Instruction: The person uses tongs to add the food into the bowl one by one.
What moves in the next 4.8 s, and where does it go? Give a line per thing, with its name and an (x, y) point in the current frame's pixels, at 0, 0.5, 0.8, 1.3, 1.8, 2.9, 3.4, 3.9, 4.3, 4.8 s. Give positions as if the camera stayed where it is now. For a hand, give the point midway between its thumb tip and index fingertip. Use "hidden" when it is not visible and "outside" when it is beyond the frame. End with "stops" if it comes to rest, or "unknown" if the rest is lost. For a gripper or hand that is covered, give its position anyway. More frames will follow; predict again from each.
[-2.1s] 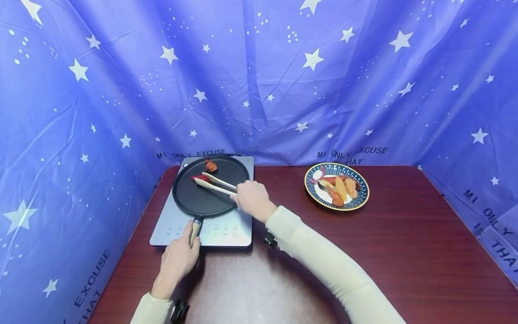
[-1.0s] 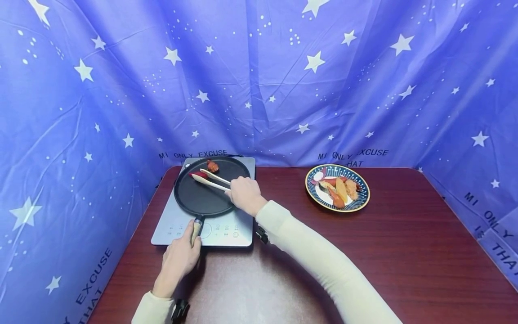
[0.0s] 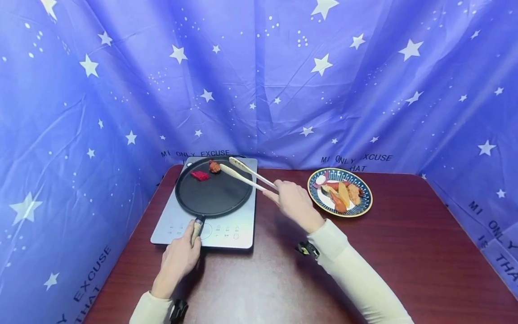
cream kitchen tongs: (254, 179) (291, 190) (314, 190) (337, 192) (348, 198) stops
right hand: (276, 193) (313, 206) (335, 203) (357, 205) (366, 210) (369, 215) (369, 216) (365, 216) (366, 221) (371, 219)

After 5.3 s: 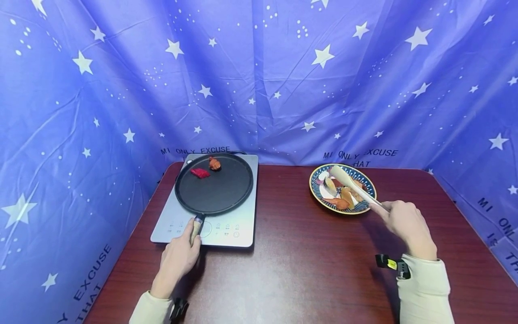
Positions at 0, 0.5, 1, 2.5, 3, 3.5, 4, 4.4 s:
cream kitchen tongs: (361, 193) (356, 200) (367, 207) (356, 197) (355, 198) (353, 198) (358, 195) (356, 192)
silver and yellow fish piece: (329, 184) (329, 184) (329, 184) (329, 184) (329, 187) (328, 185) (331, 178) (328, 172)
right hand: (379, 206) (379, 217) (390, 222) (378, 208) (379, 211) (380, 214) (384, 212) (381, 210)

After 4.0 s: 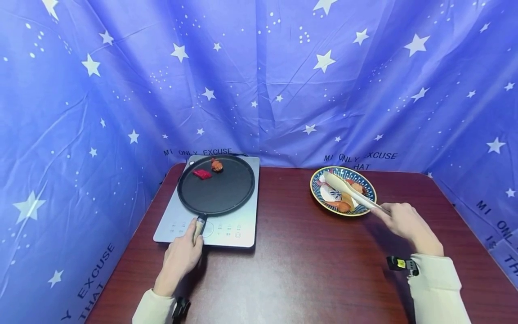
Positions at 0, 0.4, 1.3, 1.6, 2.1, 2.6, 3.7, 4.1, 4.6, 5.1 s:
cream kitchen tongs: (359, 196) (356, 193) (344, 186) (331, 182) (305, 182) (282, 187) (256, 197) (247, 197) (241, 194) (235, 193)
silver and yellow fish piece: (332, 179) (329, 173) (317, 167) (303, 166) (277, 167) (253, 175) (232, 188) (225, 188) (220, 188) (217, 187)
right hand: (383, 214) (381, 211) (373, 207) (360, 202) (333, 200) (310, 203) (282, 210) (274, 209) (266, 207) (261, 206)

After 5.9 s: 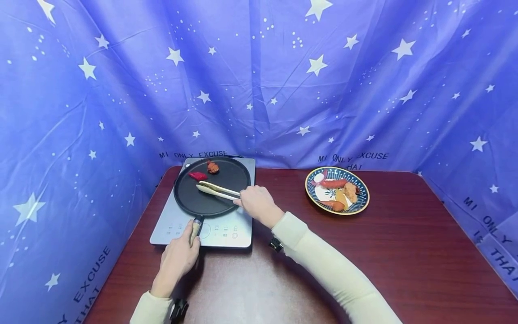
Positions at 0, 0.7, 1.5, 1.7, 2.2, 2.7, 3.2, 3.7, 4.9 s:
cream kitchen tongs: (223, 193) (217, 189) (210, 185) (210, 185) (210, 188) (210, 188) (246, 175) (296, 176) (354, 201)
right hand: (247, 202) (239, 199) (231, 196) (231, 197) (231, 201) (233, 200) (270, 188) (318, 189) (379, 215)

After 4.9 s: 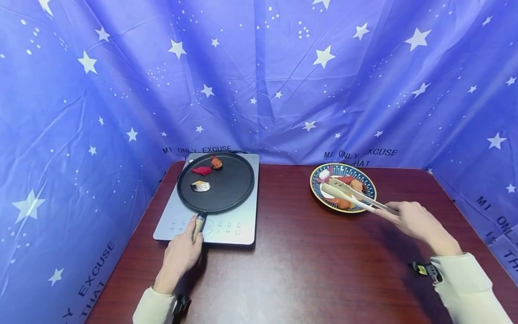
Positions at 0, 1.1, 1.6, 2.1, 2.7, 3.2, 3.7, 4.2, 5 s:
cream kitchen tongs: (361, 200) (374, 207) (367, 203) (361, 200) (366, 205) (366, 205) (364, 201) (367, 201) (365, 196)
orange fried shrimp: (342, 203) (342, 203) (342, 203) (342, 203) (342, 203) (340, 198) (335, 189) (338, 188) (339, 178)
right hand: (386, 215) (399, 219) (394, 220) (387, 216) (393, 209) (390, 217) stops

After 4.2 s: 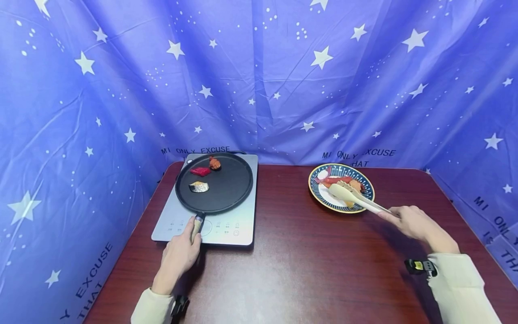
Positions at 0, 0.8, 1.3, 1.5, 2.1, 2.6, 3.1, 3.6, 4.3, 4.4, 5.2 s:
cream kitchen tongs: (365, 202) (363, 196) (353, 191) (349, 190) (334, 186) (308, 176) (271, 178) (258, 185) (254, 183) stops
orange fried shrimp: (336, 188) (337, 178) (327, 174) (323, 172) (304, 168) (277, 162) (242, 166) (228, 177) (230, 174) stops
right hand: (390, 218) (388, 216) (377, 211) (373, 210) (357, 204) (332, 194) (299, 194) (282, 198) (276, 198) (275, 197) (272, 194)

